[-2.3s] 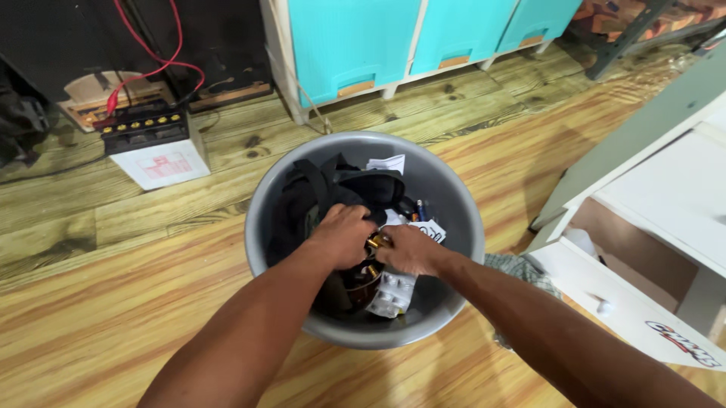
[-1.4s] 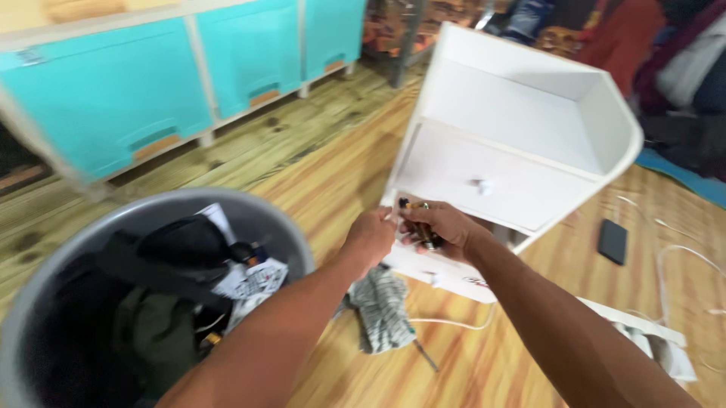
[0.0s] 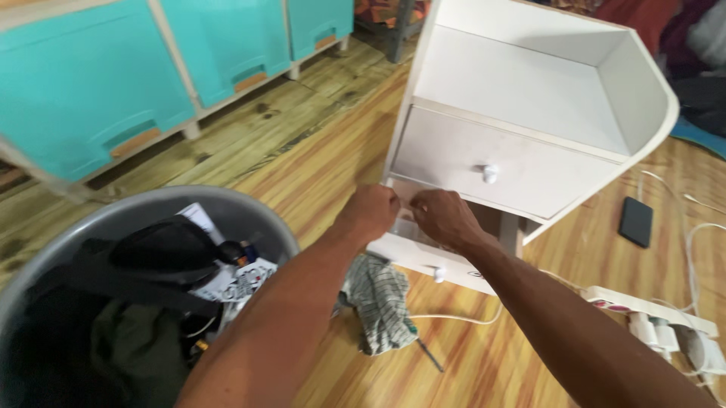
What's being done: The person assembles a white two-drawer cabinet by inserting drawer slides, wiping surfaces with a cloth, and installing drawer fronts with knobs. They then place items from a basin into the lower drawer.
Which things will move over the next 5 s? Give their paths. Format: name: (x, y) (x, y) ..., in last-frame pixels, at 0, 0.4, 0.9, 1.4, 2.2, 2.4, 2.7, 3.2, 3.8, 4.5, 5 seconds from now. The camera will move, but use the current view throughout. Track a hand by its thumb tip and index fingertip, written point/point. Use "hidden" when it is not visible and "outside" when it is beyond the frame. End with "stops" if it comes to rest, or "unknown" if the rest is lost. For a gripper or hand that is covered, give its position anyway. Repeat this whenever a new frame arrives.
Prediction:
black smartphone: hidden hidden hidden hidden hidden hidden hidden (182, 291) (178, 275) (211, 237) (391, 213)
left hand: (398, 202)/(393, 206) (287, 211)/(290, 213) (192, 331)/(188, 323) (148, 365)/(159, 352) (137, 364)/(146, 349) (139, 359)/(145, 349) (138, 355)/(144, 348) (169, 317)/(169, 293) (136, 232)/(150, 255) (198, 194)/(215, 207) (382, 195)/(383, 216)
right hand: (416, 207)/(413, 210) (296, 217)/(306, 221) (211, 330)/(214, 327) (192, 364)/(184, 359) (211, 388)/(155, 351) (210, 382)/(153, 350) (206, 365)/(180, 354) (186, 300)/(201, 291) (157, 283)/(171, 267) (187, 249)/(192, 232) (390, 217)/(381, 223)

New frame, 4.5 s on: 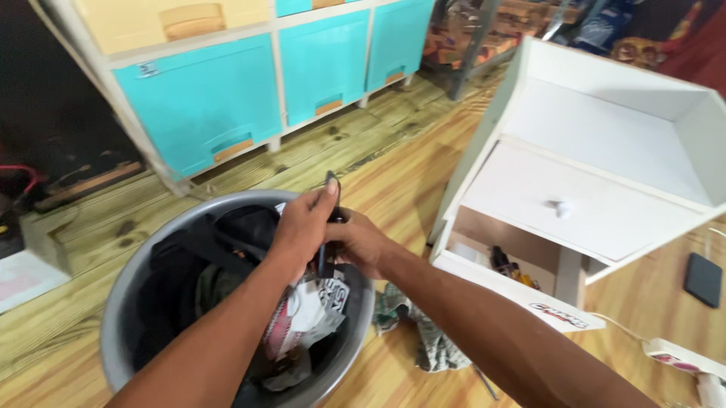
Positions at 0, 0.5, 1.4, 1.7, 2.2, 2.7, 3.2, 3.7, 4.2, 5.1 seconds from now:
black smartphone: (329, 227) (483, 229) (493, 234) (486, 229) (483, 228) (485, 223) (484, 236) stops
left hand: (333, 189)/(335, 203) (477, 211)/(471, 231) (493, 243)/(487, 234) (489, 243)/(488, 240) (488, 248)/(486, 249) (496, 251)/(495, 248) (408, 227)/(411, 226) (303, 249)/(305, 255) (298, 275)/(300, 274) (297, 283)/(295, 276)
right hand: (318, 233)/(315, 220) (486, 231)/(473, 236) (500, 245)/(499, 254) (487, 242)/(500, 228) (486, 244)/(499, 230) (501, 246)/(496, 239) (416, 221)/(416, 224) (321, 246)/(320, 246) (300, 267)/(308, 258) (315, 263)/(307, 250)

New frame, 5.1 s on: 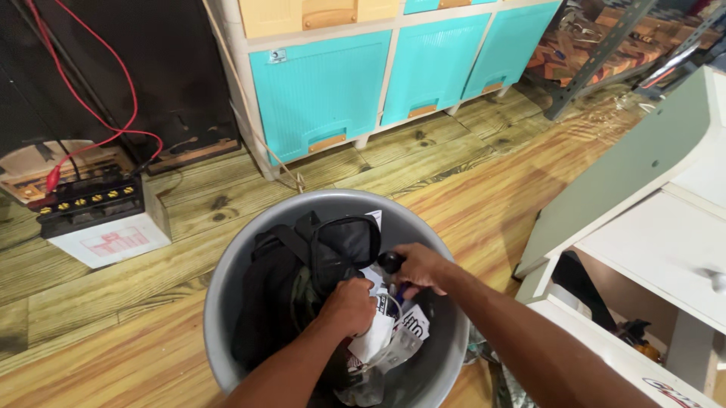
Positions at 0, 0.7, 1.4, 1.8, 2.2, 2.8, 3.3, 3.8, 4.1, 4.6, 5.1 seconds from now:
bunch of round black and slim blue items: (391, 264) (431, 239) (605, 281) (621, 328) (622, 323) hidden hidden hidden hidden hidden hidden
white stickers with black lettering: (414, 324) (414, 324) (414, 324) (414, 324) (414, 324) hidden hidden (394, 341) (392, 338) (368, 315) (367, 316)
left hand: (373, 298)/(370, 289) (419, 248)/(409, 242) (594, 297)/(589, 295) (614, 321)/(612, 324) (626, 324)/(625, 327) (551, 264)/(548, 261) (411, 332)/(402, 319) (355, 343)/(355, 327) (358, 348)/(350, 326) (341, 323)/(335, 305) (333, 327)/(339, 298)
right hand: (393, 280)/(384, 264) (432, 249)/(424, 235) (619, 287)/(607, 279) (631, 331)/(630, 322) (637, 335)/(638, 337) (564, 267)/(555, 264) (414, 309)/(410, 304) (401, 357)/(403, 333) (403, 336)/(402, 330) (395, 298)/(391, 286) (382, 318)/(381, 303)

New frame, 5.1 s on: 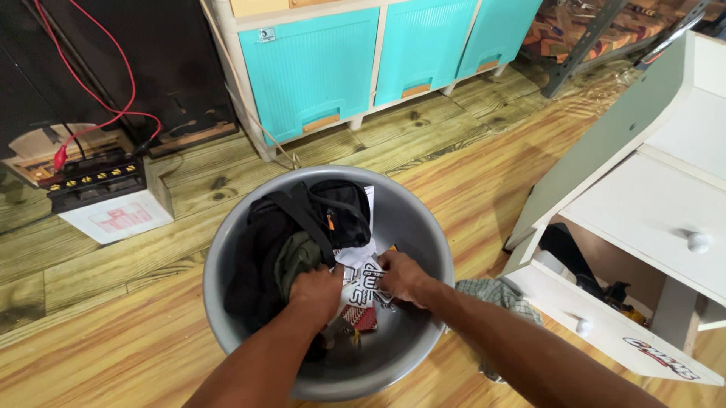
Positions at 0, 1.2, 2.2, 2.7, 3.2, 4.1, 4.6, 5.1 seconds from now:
white stickers with black lettering: (362, 283) (364, 268) (363, 271) (380, 277) (435, 232) hidden hidden (604, 297)
left hand: (329, 294)/(335, 267) (351, 281)/(347, 284) (356, 298)/(350, 294) (367, 268)/(374, 272) (425, 223)/(424, 225) (626, 293)/(609, 279) (593, 263)/(590, 262) (436, 219)/(438, 223)
right hand: (377, 284)/(376, 272) (363, 282)/(366, 279) (363, 282)/(366, 278) (373, 271)/(367, 265) (432, 232)/(425, 226) (618, 295)/(613, 287) (608, 257)/(595, 256) (439, 217)/(434, 217)

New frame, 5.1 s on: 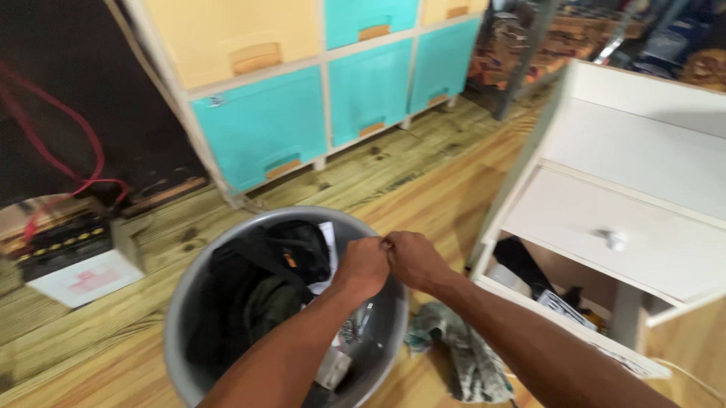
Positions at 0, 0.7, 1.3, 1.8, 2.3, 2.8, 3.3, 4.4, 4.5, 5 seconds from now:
black pouch with orange zipper pull: (295, 252) (279, 247) (278, 232) (311, 253) (300, 259) (290, 246) (281, 221) (267, 215) (272, 221) (284, 217)
left hand: (383, 248)/(387, 251) (264, 261)/(260, 241) (279, 313)/(282, 305) (267, 258)/(278, 267) (267, 248)/(276, 253) (246, 242)/(261, 243) (246, 231)/(263, 232) (266, 231)/(265, 231) (267, 229)/(270, 227) (302, 248)/(294, 232)
right hand: (388, 246)/(385, 245) (277, 262)/(267, 221) (279, 218)/(286, 211) (315, 234)/(321, 240) (314, 240)/(321, 235) (357, 230)/(354, 231) (281, 259)/(272, 259) (276, 234)/(284, 214) (276, 223)/(289, 203) (271, 205)/(282, 201)

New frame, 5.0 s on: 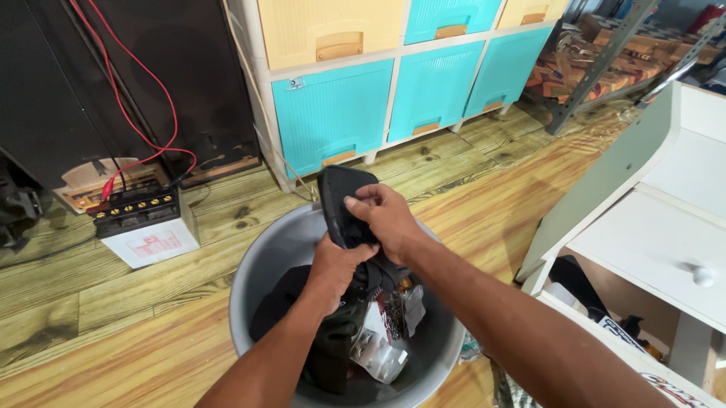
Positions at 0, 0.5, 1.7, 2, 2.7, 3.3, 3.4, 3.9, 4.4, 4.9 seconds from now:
black pouch with orange zipper pull: (349, 211) (348, 214) (368, 231) (417, 237) (576, 285) (597, 308) (609, 314) (630, 316) (651, 319) (645, 310)
left hand: (376, 245)/(364, 228) (372, 226)/(368, 222) (378, 244)/(378, 236) (426, 251)/(428, 246) (588, 299)/(582, 296) (639, 332)/(627, 328) (647, 336)/(631, 330) (665, 329)/(651, 332) (669, 313)/(618, 301) (658, 290)/(625, 284)
right hand: (349, 199)/(355, 195) (377, 177)/(362, 182) (409, 231)/(396, 245) (459, 240)/(443, 252) (645, 306)/(623, 314) (666, 296)/(633, 304) (669, 299)/(640, 309) (695, 320)/(672, 319) (688, 319)/(682, 318) (694, 308)/(682, 307)

